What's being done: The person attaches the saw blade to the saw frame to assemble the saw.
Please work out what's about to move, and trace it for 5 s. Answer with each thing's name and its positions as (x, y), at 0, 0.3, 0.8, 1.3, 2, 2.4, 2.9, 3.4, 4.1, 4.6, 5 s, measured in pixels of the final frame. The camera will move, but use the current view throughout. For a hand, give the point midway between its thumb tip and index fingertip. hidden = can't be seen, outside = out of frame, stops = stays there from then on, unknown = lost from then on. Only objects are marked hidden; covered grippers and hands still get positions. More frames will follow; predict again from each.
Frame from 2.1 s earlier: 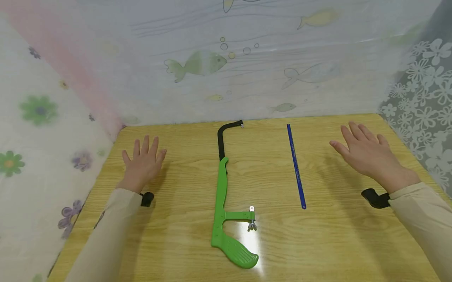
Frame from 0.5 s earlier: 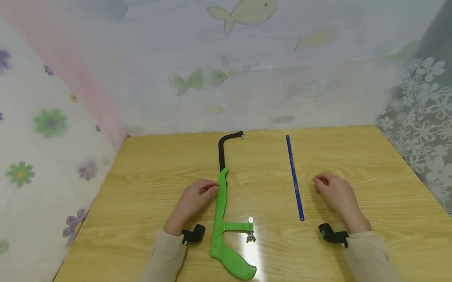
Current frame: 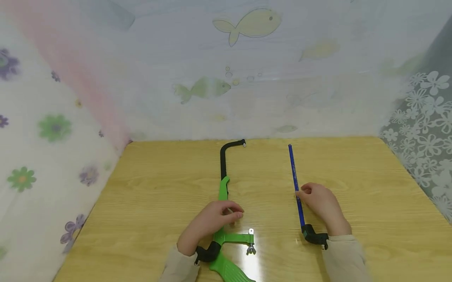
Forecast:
blue hacksaw blade: (296, 186) (298, 187) (294, 182) (295, 183) (290, 191) (288, 194) (269, 187) (260, 190) (259, 190) stops
green and black hacksaw frame: (223, 197) (223, 197) (229, 217) stops
left hand: (241, 213) (249, 233) (252, 248) (251, 248) (250, 248) (250, 248) (251, 247) (251, 247) stops
right hand: (297, 191) (298, 197) (308, 197) (313, 199) (306, 205) (290, 202) (270, 198) (260, 196) (260, 196) (259, 199) (256, 199)

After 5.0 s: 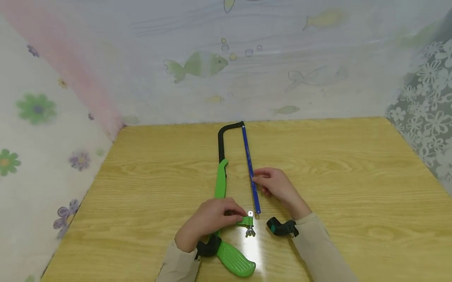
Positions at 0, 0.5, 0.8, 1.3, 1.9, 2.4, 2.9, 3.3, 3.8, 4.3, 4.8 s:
right hand: (250, 176) (246, 177) (246, 177) (246, 177) (250, 176) (254, 192) (253, 217) (253, 233) (252, 239) stops

